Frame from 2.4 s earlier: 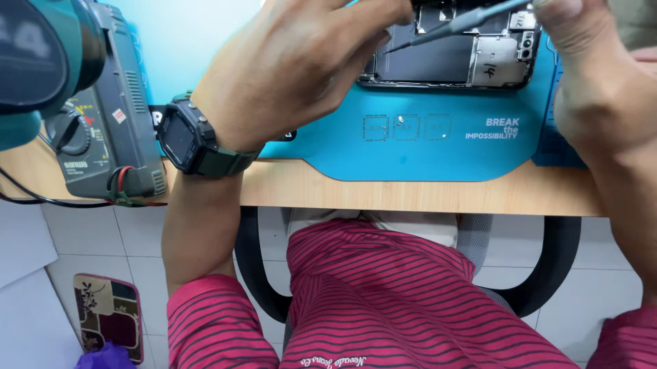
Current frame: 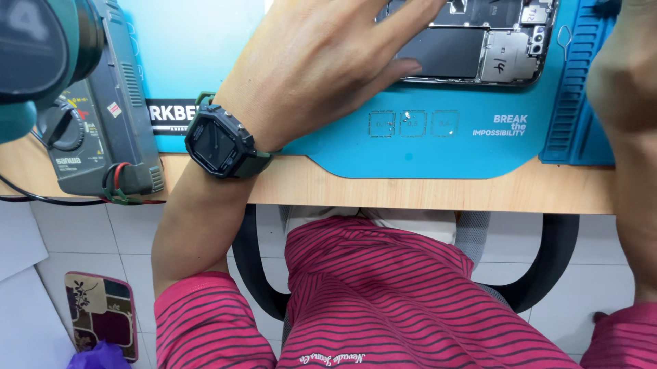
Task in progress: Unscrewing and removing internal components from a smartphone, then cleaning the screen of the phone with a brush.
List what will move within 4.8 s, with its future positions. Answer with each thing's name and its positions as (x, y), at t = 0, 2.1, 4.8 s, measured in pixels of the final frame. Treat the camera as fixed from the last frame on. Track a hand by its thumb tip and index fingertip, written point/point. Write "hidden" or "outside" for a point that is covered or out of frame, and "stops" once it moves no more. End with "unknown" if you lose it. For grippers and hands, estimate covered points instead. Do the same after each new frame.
left hand: (409, 68)/outside (427, 66)/outside (383, 56)/(353, 45)

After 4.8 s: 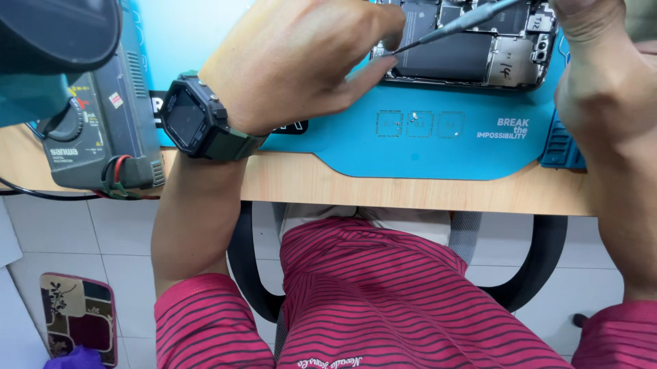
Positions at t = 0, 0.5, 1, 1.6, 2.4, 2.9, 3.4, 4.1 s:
left hand: (393, 56)/(365, 45) (364, 45)/(350, 63) (376, 40)/(391, 34) (410, 91)/(422, 21) (413, 85)/(421, 22) (419, 85)/(419, 23) (421, 81)/(413, 28) (418, 81)/(413, 32)

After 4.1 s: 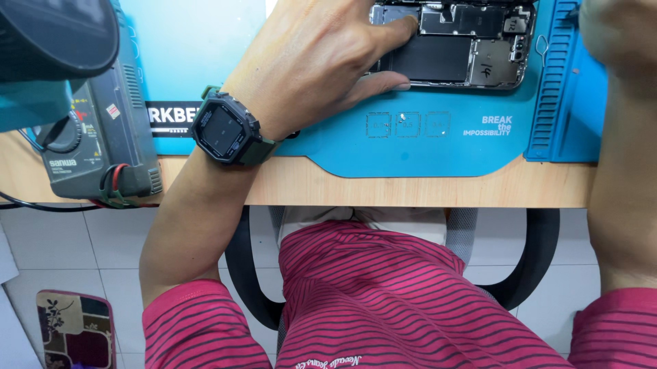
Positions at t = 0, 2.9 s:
left hand: (403, 82)/(395, 35) (378, 92)/(364, 59)
right hand: (563, 8)/(560, 39) (564, 2)/(591, 45)

